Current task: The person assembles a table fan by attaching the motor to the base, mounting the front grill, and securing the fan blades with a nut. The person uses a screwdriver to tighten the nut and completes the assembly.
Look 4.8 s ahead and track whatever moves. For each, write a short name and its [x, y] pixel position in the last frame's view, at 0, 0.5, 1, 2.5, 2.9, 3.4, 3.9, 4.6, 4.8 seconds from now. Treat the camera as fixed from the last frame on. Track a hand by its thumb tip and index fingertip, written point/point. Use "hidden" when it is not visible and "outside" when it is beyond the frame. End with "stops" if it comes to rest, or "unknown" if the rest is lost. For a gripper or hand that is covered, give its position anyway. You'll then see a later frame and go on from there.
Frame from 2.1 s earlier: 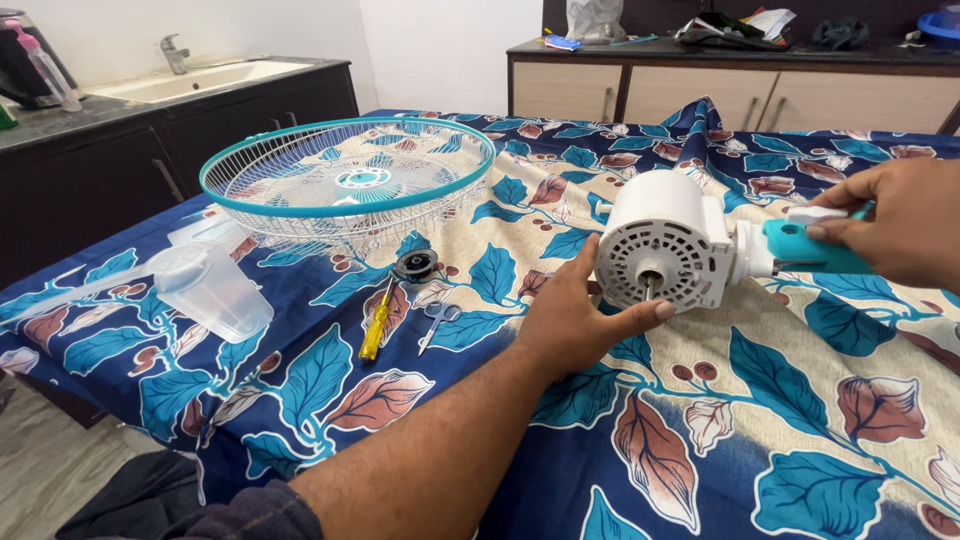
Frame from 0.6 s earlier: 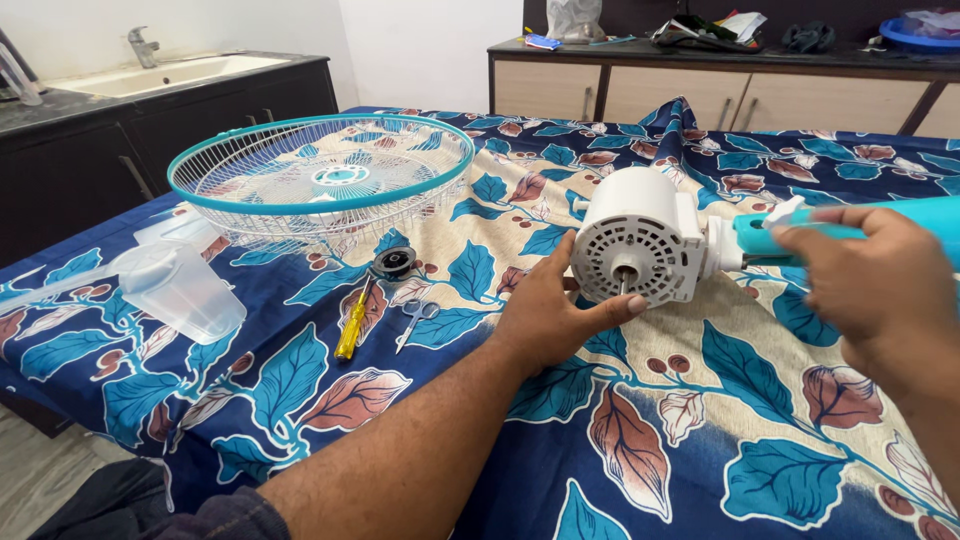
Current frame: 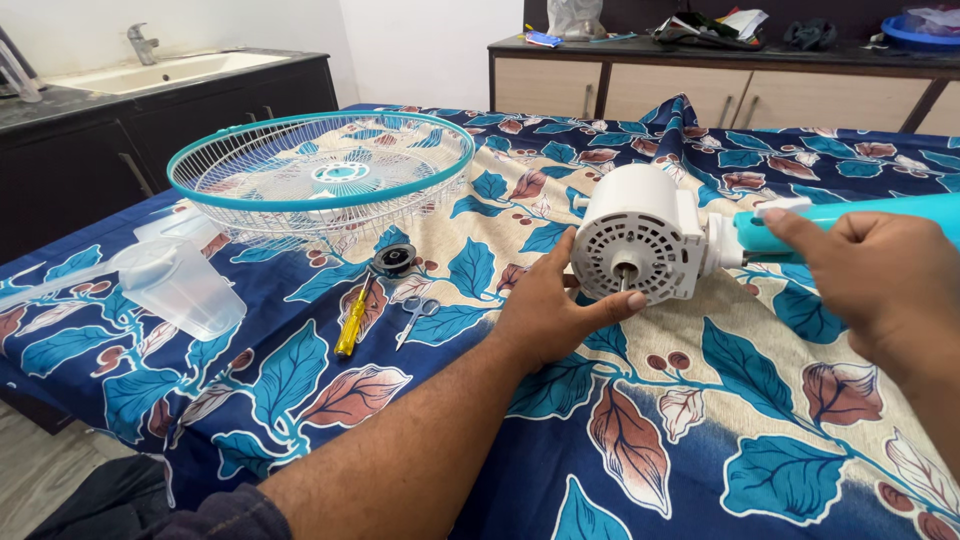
right hand: [756, 239]/[802, 224] [758, 244]/[812, 265] [744, 242]/[810, 235] [787, 195]/[824, 173] [764, 215]/[790, 194] [744, 229]/[763, 202] [788, 216]/[796, 198] [823, 217]/[792, 219] [823, 214]/[798, 219]

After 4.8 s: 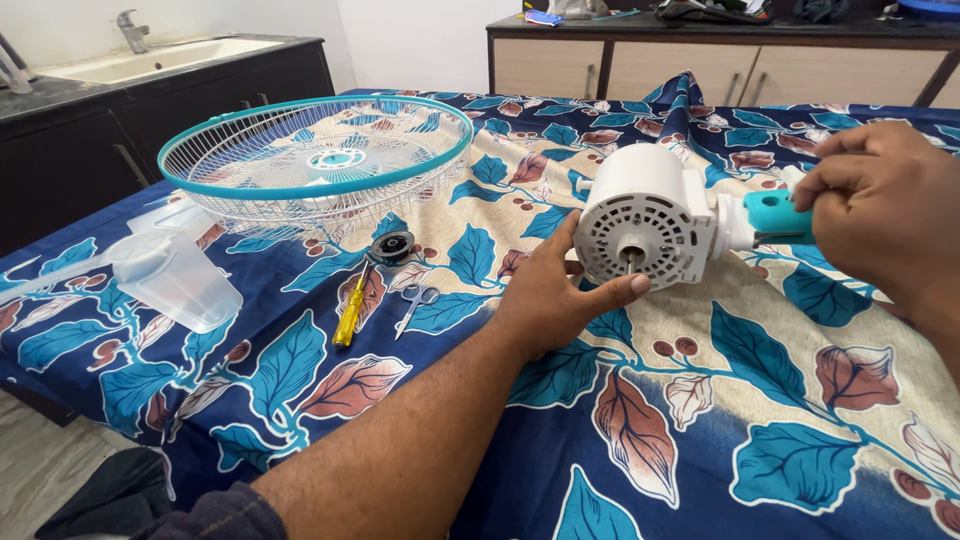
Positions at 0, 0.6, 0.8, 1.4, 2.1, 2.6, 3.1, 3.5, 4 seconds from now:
white wing screw: [795, 179] [807, 189] [791, 177] [828, 180] [849, 135] [783, 214] [611, 280] [691, 293] [778, 307]
left hand: [647, 287]/[588, 216] [648, 289]/[583, 216] [647, 288]/[583, 216] [647, 286]/[584, 214] [646, 285]/[584, 214] [655, 285]/[576, 208] [596, 270]/[597, 263] [515, 305]/[531, 287] [592, 211]/[577, 222]
right hand: [839, 195]/[812, 200] [834, 179]/[793, 185] [820, 182]/[797, 166] [847, 188]/[802, 192] [852, 135]/[843, 131] [793, 216]/[783, 228] [637, 267]/[629, 291] [588, 362]/[580, 346] [789, 291]/[764, 289]

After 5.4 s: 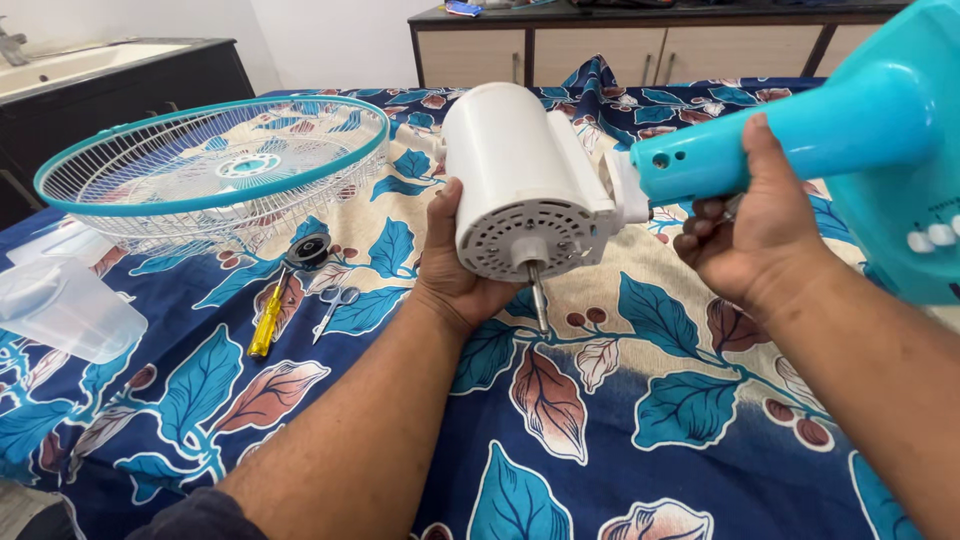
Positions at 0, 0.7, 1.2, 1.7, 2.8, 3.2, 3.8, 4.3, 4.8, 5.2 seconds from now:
teal table fan body with white motor: [663, 170] [652, 157] [654, 153] [640, 153] [637, 159] [628, 157] [639, 153] stops
white wing screw: [732, 208] [700, 216] [720, 208] [744, 162] [655, 107] [655, 128] [663, 128] [663, 139] [669, 121] [666, 135]
right hand: [762, 110]/[718, 176] [755, 109]/[704, 168] [769, 109]/[706, 169] [723, 166]/[715, 181] [664, 116]/[658, 88] [623, 158]/[634, 145] [672, 53]/[690, 130] [659, 109]/[674, 142] [660, 139]/[677, 98] [687, 80]/[720, 106]

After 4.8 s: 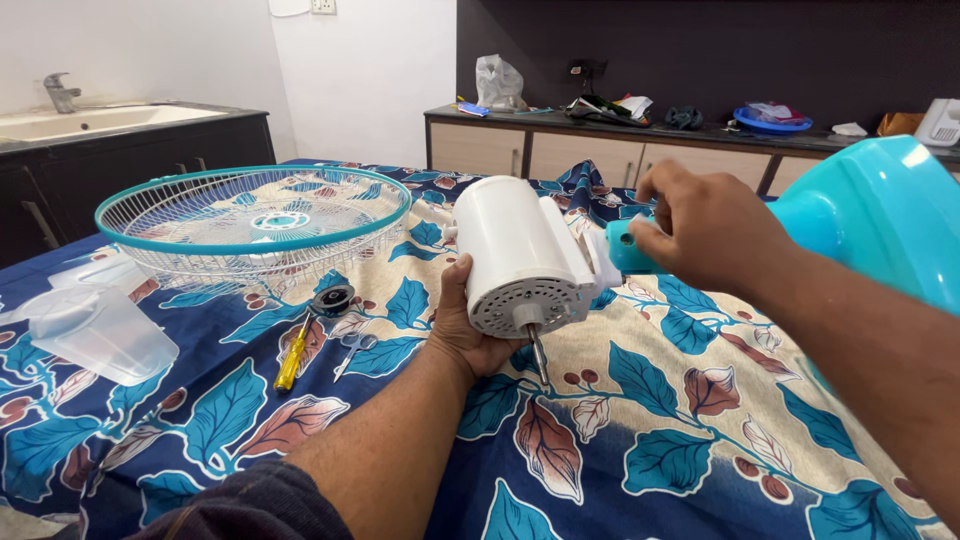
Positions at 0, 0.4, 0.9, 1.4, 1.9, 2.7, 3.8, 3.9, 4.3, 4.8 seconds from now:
teal table fan body with white motor: [627, 247] [627, 248] [628, 248] [628, 249] [629, 249] [627, 250] [655, 220] [658, 224] [646, 229] [632, 236]
white wing screw: [650, 220] [647, 230] [647, 229] [643, 230] [640, 229] [645, 231] [681, 205] [688, 204] [672, 195] [655, 218]
left hand: [459, 257]/[522, 251] [459, 256]/[522, 250] [459, 256]/[522, 252] [461, 255]/[526, 250] [461, 257]/[525, 251] [464, 251]/[526, 247] [480, 193]/[550, 187] [482, 199]/[562, 194] [470, 211]/[526, 204] [456, 231]/[519, 221]
right hand: [643, 233]/[655, 204] [663, 193]/[688, 213] [666, 183]/[669, 225] [666, 200]/[667, 232] [636, 206]/[674, 225] [629, 248]/[674, 222] [686, 181]/[678, 245] [712, 155]/[705, 241] [668, 205]/[699, 227] [646, 224]/[682, 207]

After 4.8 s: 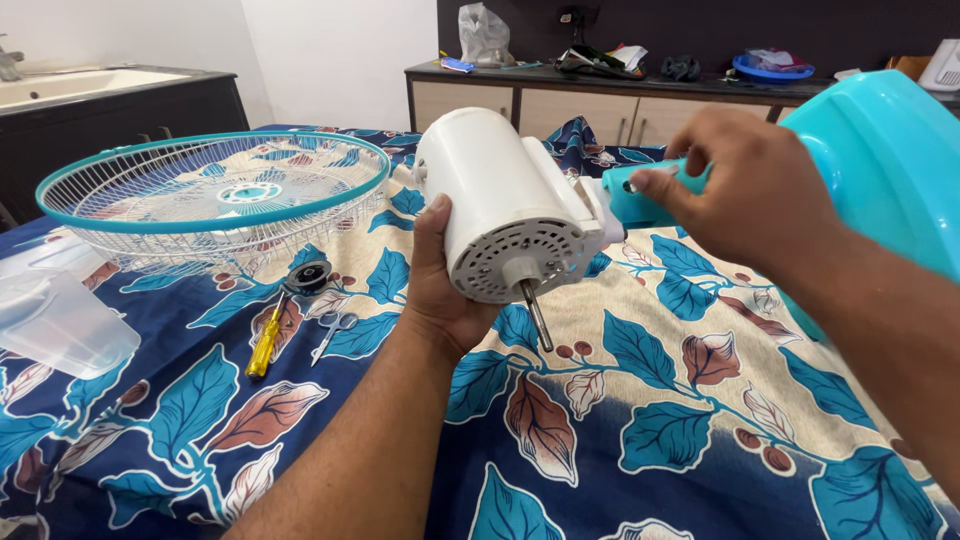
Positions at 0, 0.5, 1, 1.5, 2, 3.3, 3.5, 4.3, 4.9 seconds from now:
white wing screw: [655, 177] [650, 187] [654, 192] [655, 203] hidden [648, 192] [647, 180] [647, 206] [646, 201]
left hand: [433, 198]/[505, 185] [435, 212]/[504, 201] [431, 218]/[499, 202] [434, 218]/[498, 203] [430, 220]/[496, 205] [436, 222]/[502, 210] stops
right hand: [646, 184]/[686, 164] [676, 151]/[712, 193] [669, 166]/[658, 207] [670, 183]/[684, 235] [662, 198]/[717, 236] [675, 170]/[698, 190] [633, 190]/[663, 190] [653, 174]/[667, 210] [656, 177]/[668, 209]

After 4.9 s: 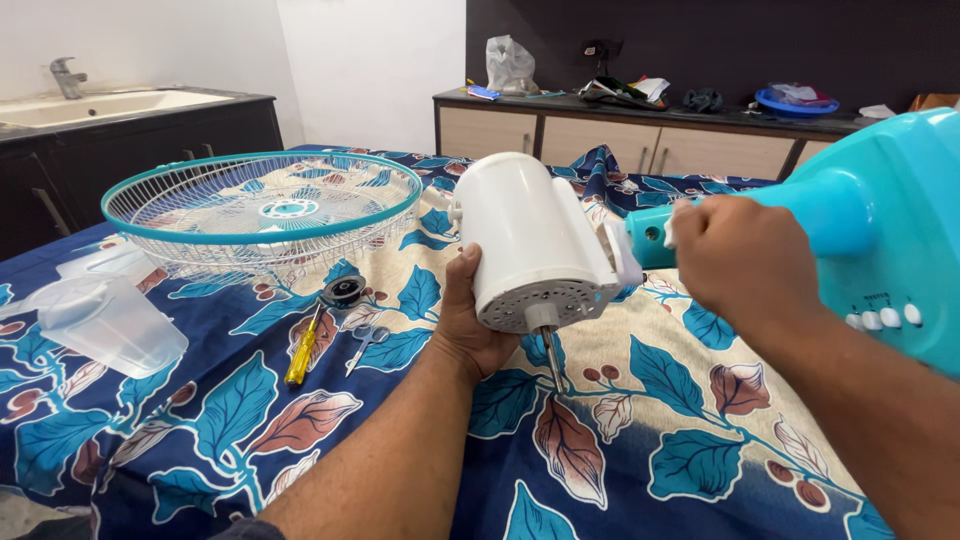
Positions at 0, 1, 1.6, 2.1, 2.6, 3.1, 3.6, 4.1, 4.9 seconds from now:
teal table fan body with white motor: [650, 240] [644, 234] [657, 245] [657, 242] [658, 242] [658, 244] [660, 245] [646, 242] [626, 239]
left hand: [468, 247]/[526, 235] [473, 247]/[531, 240] [479, 250]/[535, 241] [476, 246]/[531, 238] [476, 246]/[531, 236] [477, 247]/[531, 239] [476, 249]/[531, 238] [468, 239]/[537, 235] [441, 248]/[513, 232]
right hand: [683, 206]/[694, 237] [694, 208]/[662, 250] [679, 222]/[689, 277] [664, 278]/[709, 338] [664, 286]/[695, 333] [677, 269]/[717, 283] [653, 254]/[700, 288] [793, 283]/[849, 270] [841, 307]/[903, 267]

